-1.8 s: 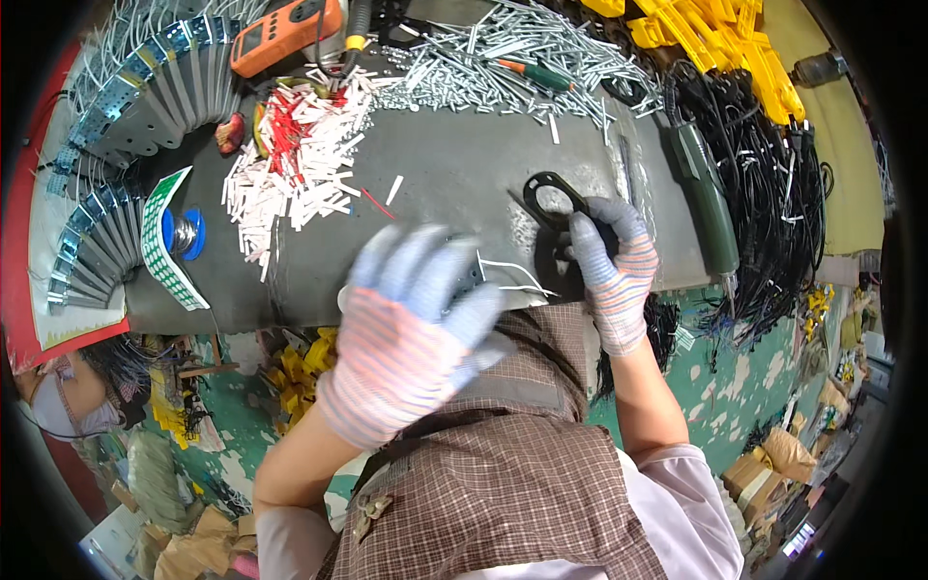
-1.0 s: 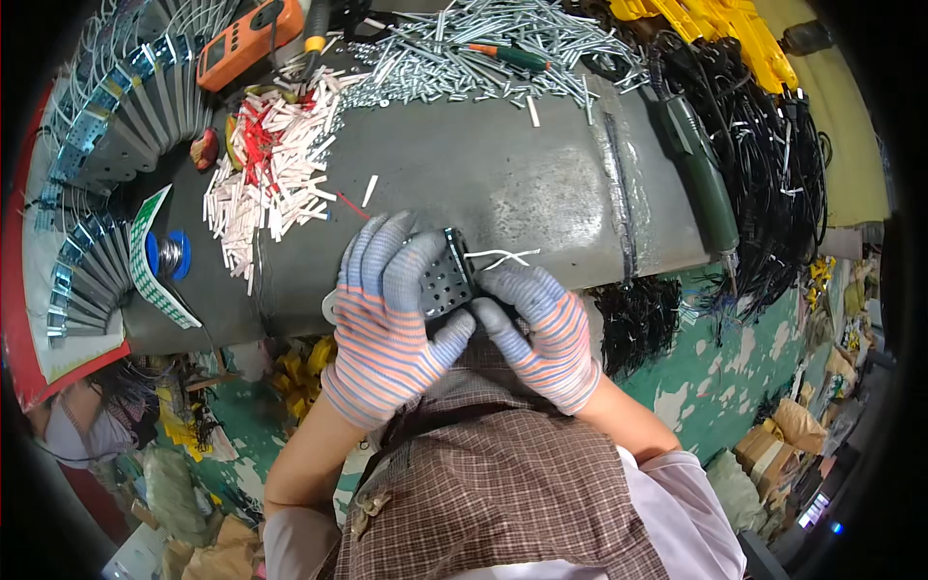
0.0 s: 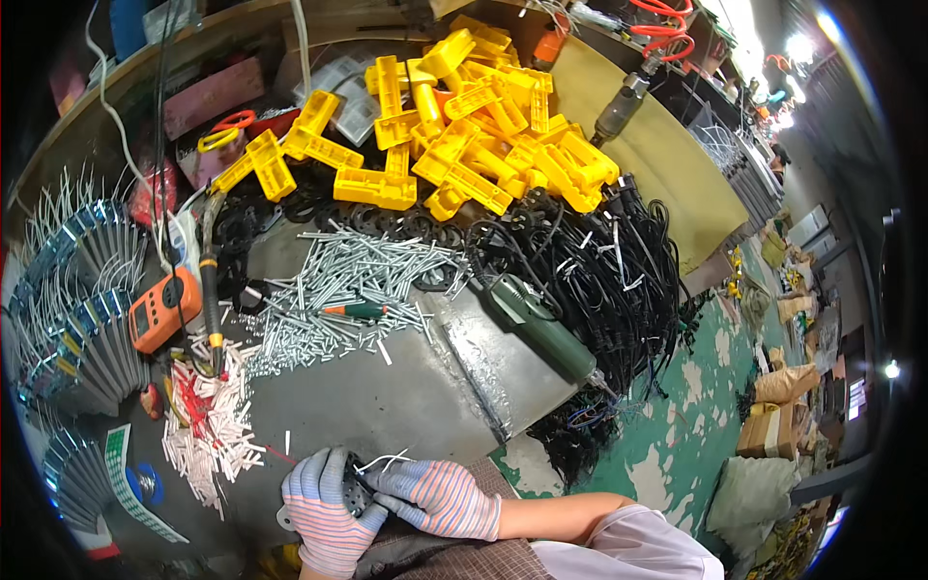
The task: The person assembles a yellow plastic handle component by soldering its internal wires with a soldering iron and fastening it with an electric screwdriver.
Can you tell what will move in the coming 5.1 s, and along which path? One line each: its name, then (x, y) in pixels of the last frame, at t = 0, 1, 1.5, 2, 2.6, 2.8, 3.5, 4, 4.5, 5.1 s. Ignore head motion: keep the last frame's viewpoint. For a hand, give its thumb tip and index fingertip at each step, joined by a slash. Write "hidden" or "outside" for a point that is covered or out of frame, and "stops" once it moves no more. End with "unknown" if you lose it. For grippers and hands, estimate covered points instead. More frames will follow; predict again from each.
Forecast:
yellow plastic handle shell: hidden (532, 89) (550, 31) (331, 442) (337, 427) (349, 430) (358, 447) (308, 433) (333, 439) (321, 427)
long silver screw: hidden hidden hidden hidden hidden hidden hidden hidden (360, 431) (343, 425)
left hand: (382, 501)/(338, 457) (389, 509)/(346, 468) (402, 508)/(345, 456) (320, 511)/(283, 488) (323, 492)/(281, 456) (339, 495)/(294, 458) (356, 520)/(301, 488) (301, 499)/(251, 474) (338, 501)/(285, 470) (347, 487)/(292, 464)
right hand: (384, 503)/(367, 477) (537, 119)/(551, 103) (561, 73)/(568, 49) (430, 417)/(395, 379) (432, 316)/(434, 309) (412, 393)/(416, 373) (410, 459)/(418, 434) (419, 314)/(429, 297) (380, 422)/(389, 408) (355, 412)/(371, 410)

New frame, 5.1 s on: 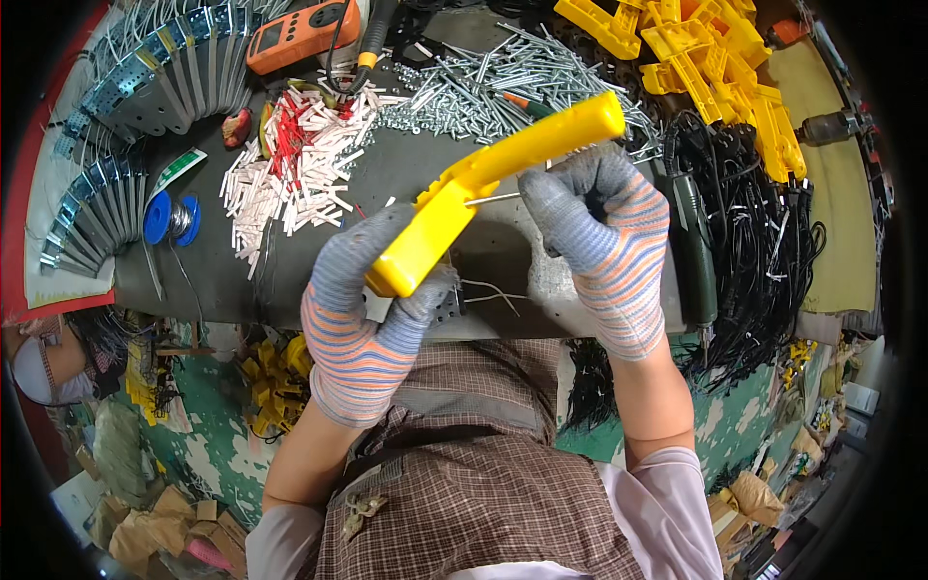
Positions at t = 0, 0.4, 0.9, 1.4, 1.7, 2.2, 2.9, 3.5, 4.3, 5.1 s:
grey metal heating plate with perforated base and white wires: (407, 297) (407, 297) (407, 297) (402, 294) (399, 295) (402, 300) (398, 298) (387, 300) (384, 298) (394, 300)
yellow plastic handle shell: (461, 191) (490, 197) (526, 229) (515, 253) (503, 259) stops
dark green electric screwdriver: (693, 249) (693, 249) (693, 249) (693, 249) (693, 249) (682, 232) (709, 281) (777, 286) (769, 293) (672, 297)
left hand: (443, 283)/(397, 219) (463, 273)/(418, 205) (439, 276)/(409, 170) (481, 333)/(448, 241) (476, 329)/(447, 246) (466, 317)/(449, 246) (469, 317)/(449, 248) (454, 315)/(440, 253) (455, 315)/(436, 250) (468, 321)/(446, 252)
right hand: (525, 189)/(537, 200) (522, 179)/(543, 169) (558, 280)/(528, 226) (533, 289)/(539, 245) (498, 306)/(524, 248) (660, 277)/(665, 247) (748, 261)/(701, 222) (815, 290)/(822, 254) (829, 312)/(841, 273) (765, 276)/(737, 247)

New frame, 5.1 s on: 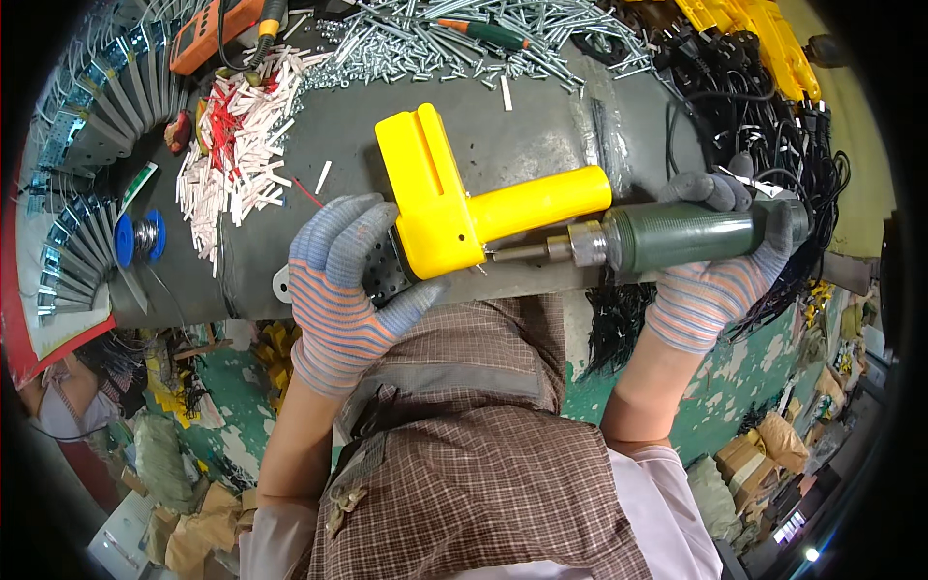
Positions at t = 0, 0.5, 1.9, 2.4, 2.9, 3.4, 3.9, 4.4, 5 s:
grey metal heating plate with perforated base and white wires: (357, 273) (356, 277) (354, 262) (360, 250) (358, 251) (357, 251) stops
yellow plastic handle shell: (454, 217) (451, 221) (446, 236) stops
dark green electric screwdriver: (682, 235) (665, 214) (664, 234) (669, 239) (665, 247) (667, 240) (669, 239) (662, 241) (658, 238)
left hand: (436, 286)/(390, 214) (429, 285)/(387, 212) (349, 94)/(336, 79) (400, 291)/(381, 280) (408, 290)/(388, 284) (395, 283)/(375, 269) (398, 285)/(388, 262) (399, 288)/(383, 266) (382, 292)/(380, 267)
right hand: (790, 214)/(755, 175) (770, 182)/(728, 151) (773, 209)/(721, 147) (782, 221)/(728, 150) (787, 238)/(746, 182) (787, 226)/(741, 167) (784, 220)/(738, 165) (781, 225)/(741, 179) (785, 224)/(742, 177)

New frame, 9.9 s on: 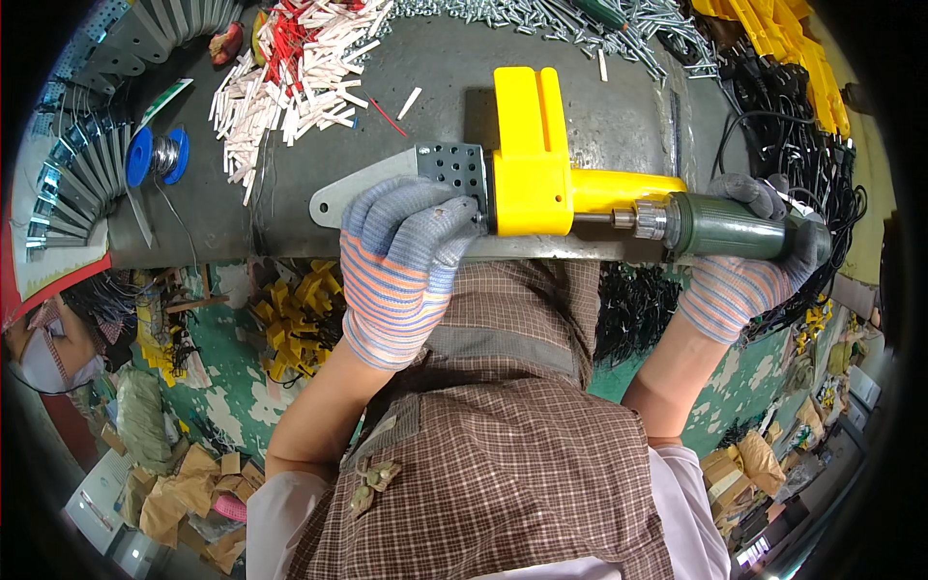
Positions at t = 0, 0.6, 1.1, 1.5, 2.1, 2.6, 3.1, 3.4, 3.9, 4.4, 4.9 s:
grey metal heating plate with perforated base and white wires: (413, 190) (411, 193) (408, 214) stops
dark green electric screwdriver: (725, 228) (729, 238) (739, 203) (732, 196) (722, 190) (722, 189) (722, 189) (720, 186) (724, 182) (729, 191) (730, 196)
left hand: (462, 237)/(464, 205) (459, 238)/(475, 210) (492, 177)/(461, 84) (497, 195)/(473, 84) (495, 197)/(490, 76) (422, 25)/(431, 2) (398, 65)/(409, 35) (427, 68)/(443, 47) (435, 59)/(434, 47) (457, 189)/(441, 169) (465, 200)/(457, 175)
right hand: (815, 235)/(784, 186) (825, 254)/(798, 189) (831, 218)/(800, 163) (821, 191)/(789, 149) (798, 172)/(767, 151) (800, 170)/(766, 145) (800, 170)/(766, 139) (797, 164)/(760, 128) (802, 165)/(761, 126) (812, 180)/(777, 141) (815, 191)/(784, 159)

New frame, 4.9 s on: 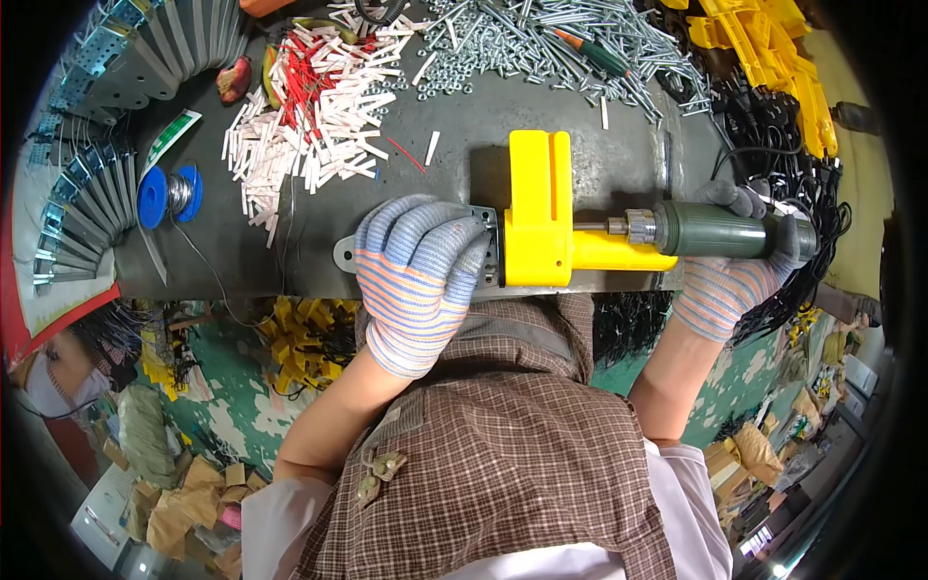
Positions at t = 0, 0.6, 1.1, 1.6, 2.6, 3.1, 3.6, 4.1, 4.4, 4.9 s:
grey metal heating plate with perforated base and white wires: (429, 248) (428, 250) (426, 242) (427, 260) (413, 227) (413, 225) (443, 229) (426, 242) (428, 235) (466, 266)
yellow plastic handle shell: (551, 239) (551, 239) (551, 239) (568, 245) (538, 217) (527, 233) (541, 230) (516, 235) (516, 227) (584, 261)
dark green electric screwdriver: (715, 231) (712, 230) (758, 193) (727, 186) stops
black power cord: hidden hidden hidden hidden hidden hidden hidden (820, 235) (838, 222) hidden
left hand: (480, 246)/(475, 226) (479, 241)/(484, 216) (475, 295)/(448, 216) (428, 239)/(433, 200) (532, 301)/(546, 285) (526, 293)/(538, 279) (471, 282)/(439, 187) (469, 281)/(424, 189) (467, 277)/(418, 180) (523, 424)/(544, 303)
right hand: (794, 228)/(768, 197) (790, 226)/(764, 192) (779, 150)/(759, 140) (661, 210)/(667, 179) (565, 194)/(567, 176) (572, 211)/(569, 191) (825, 256)/(826, 254) (817, 235)/(821, 228) (833, 228)/(832, 224) unknown

